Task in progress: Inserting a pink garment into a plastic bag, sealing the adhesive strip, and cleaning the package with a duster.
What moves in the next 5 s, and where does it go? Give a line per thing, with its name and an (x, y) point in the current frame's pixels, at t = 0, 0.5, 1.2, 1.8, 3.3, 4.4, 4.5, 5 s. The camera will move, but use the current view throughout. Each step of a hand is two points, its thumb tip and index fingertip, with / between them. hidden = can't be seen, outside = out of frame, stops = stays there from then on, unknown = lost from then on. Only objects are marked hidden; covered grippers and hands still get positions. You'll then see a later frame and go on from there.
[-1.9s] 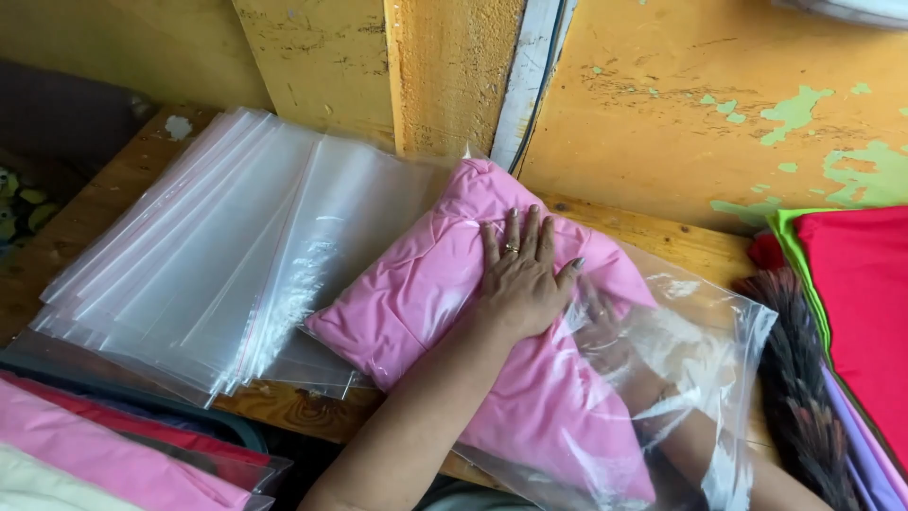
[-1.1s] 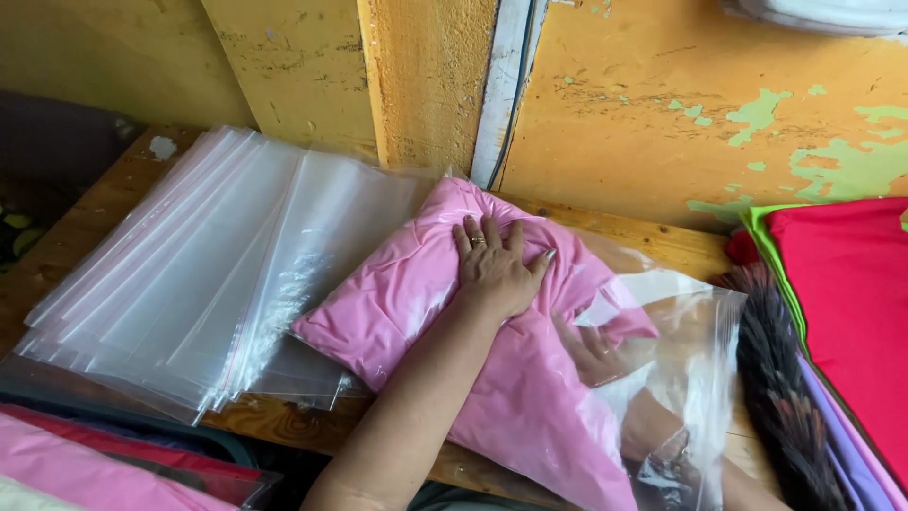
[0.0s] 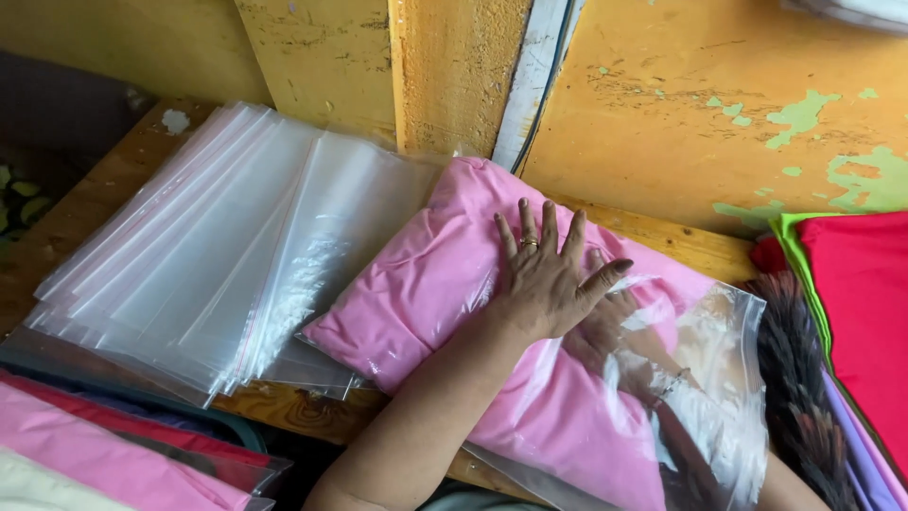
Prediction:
pink folded garment: (494, 324) (487, 306) (493, 320) (492, 314) (509, 325) (481, 336) (478, 332) (485, 330)
clear plastic bag: (539, 335) (537, 323) (538, 330) (539, 328) (535, 336) (506, 343) stops
left hand: (626, 266)/(576, 213) (635, 268)/(579, 232) (545, 229)/(528, 210) (620, 281)/(606, 246) (630, 277)/(592, 227) (688, 245)/(648, 240) (683, 241)/(643, 234) (665, 251)/(639, 235)
right hand: (556, 330)/(535, 306) (544, 332)/(533, 307) (565, 342)/(578, 273) (609, 319)/(611, 268) outside (668, 494)/(688, 468) (661, 496)/(680, 467) (657, 499)/(681, 502)

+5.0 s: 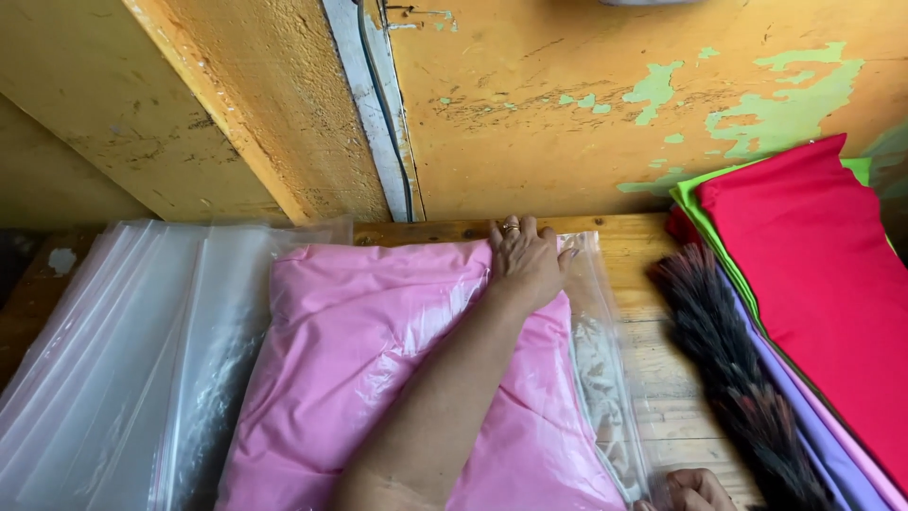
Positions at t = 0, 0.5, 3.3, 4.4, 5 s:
pink folded garment: (418, 380) (415, 387) (411, 418) (407, 403) (406, 404)
clear plastic bag: (443, 380) (442, 386) (434, 415) (430, 399) (430, 399)
left hand: (570, 251)/(546, 238) (560, 239)/(539, 233) (557, 242)/(555, 247) (551, 244)/(554, 238) (547, 258)/(556, 232)

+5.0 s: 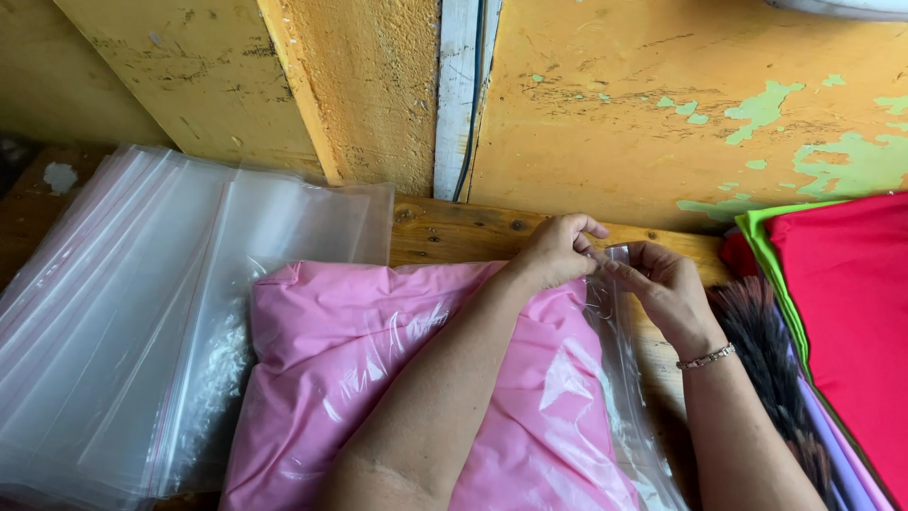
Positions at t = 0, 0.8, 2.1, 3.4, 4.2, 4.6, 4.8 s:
left hand: (596, 266)/(608, 240) (600, 275)/(611, 247) (598, 249)/(598, 254) (607, 237)/(590, 249) (605, 245)/(602, 249) (605, 238)/(596, 245) (606, 236)/(596, 245)
right hand: (600, 262)/(601, 265) (607, 262)/(606, 265) (603, 277)/(605, 297) outside (620, 301)/(616, 306) (649, 419)/(650, 425) (668, 497)/(674, 509)

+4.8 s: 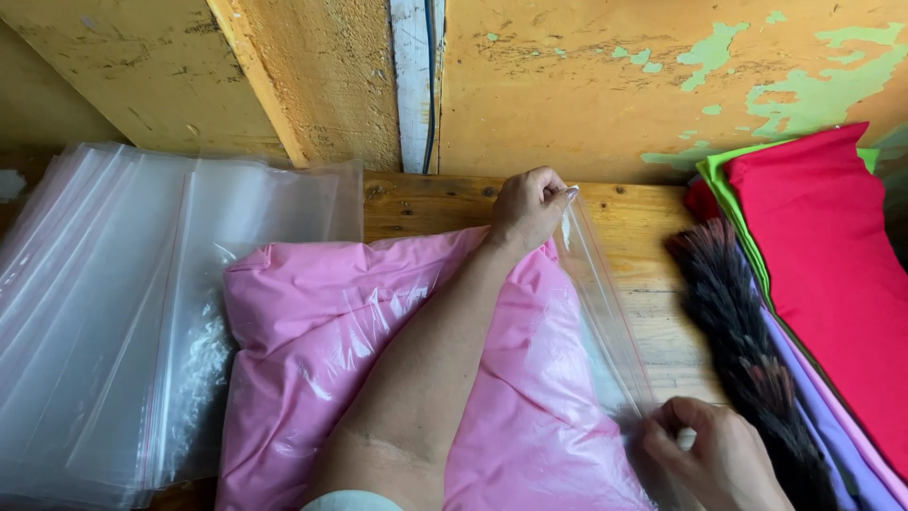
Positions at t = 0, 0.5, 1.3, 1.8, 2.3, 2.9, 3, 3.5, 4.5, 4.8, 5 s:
left hand: (574, 191)/(564, 201) (574, 193)/(563, 204) (569, 193)/(559, 203) (574, 191)/(565, 200) (573, 196)/(571, 196) (578, 198)/(577, 199) (578, 196)/(577, 197) (592, 227)/(584, 214) (588, 228)/(583, 219) stops
right hand: (649, 430)/(656, 440) (667, 488)/(680, 503) (669, 502)/outside (627, 311)/(630, 293) (599, 280)/(604, 303) (578, 263)/(582, 286) (583, 258)/(583, 276) (581, 273)/(592, 286) (664, 449)/(667, 468) (650, 337)/(645, 322) (593, 274)/(596, 265)

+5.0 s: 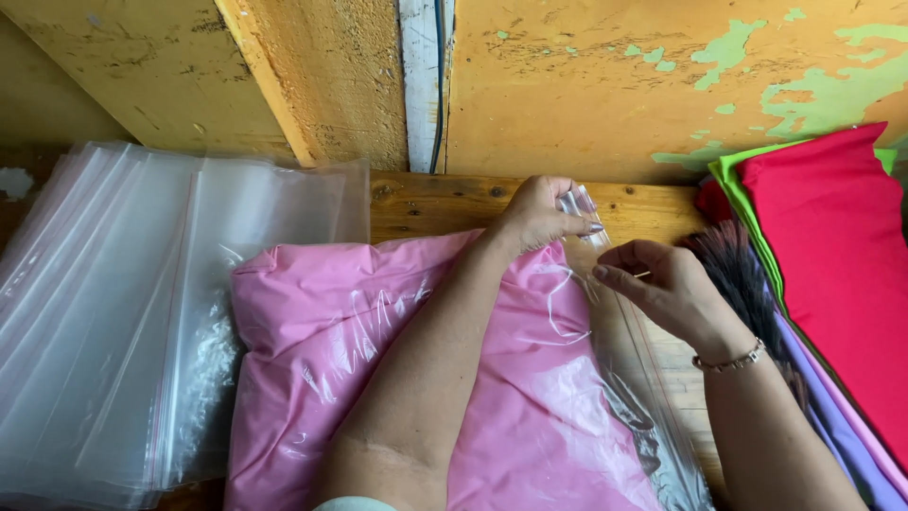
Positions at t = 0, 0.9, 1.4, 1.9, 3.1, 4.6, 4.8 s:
left hand: (593, 230)/(592, 213) (588, 243)/(595, 215) (590, 249)/(595, 222) (587, 250)/(595, 226) (589, 247)/(596, 224) (588, 227)/(587, 216) (585, 248)/(590, 212)
right hand: (603, 276)/(606, 267) (581, 263)/(591, 261) (590, 261)/(593, 265) (577, 260)/(583, 264) (582, 256)/(592, 256) (604, 269)/(598, 282) (597, 275)/(603, 288)

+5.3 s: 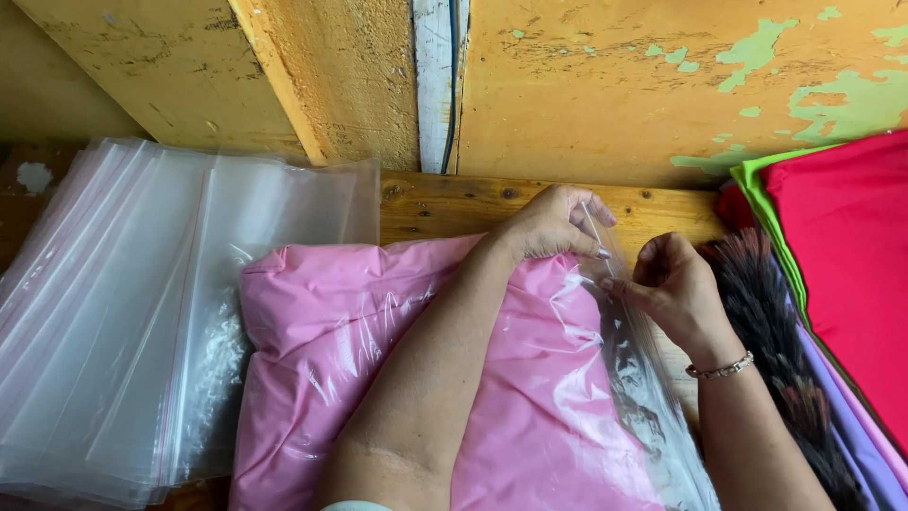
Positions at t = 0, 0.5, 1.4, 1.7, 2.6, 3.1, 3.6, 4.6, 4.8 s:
right hand: (605, 287)/(628, 271) (600, 289)/(623, 294) (609, 305)/(626, 310) (635, 306)/(631, 311) (614, 273)/(619, 268) (615, 270)/(617, 265) (619, 264)/(621, 262) (614, 267)/(623, 264) (613, 270)/(622, 265)

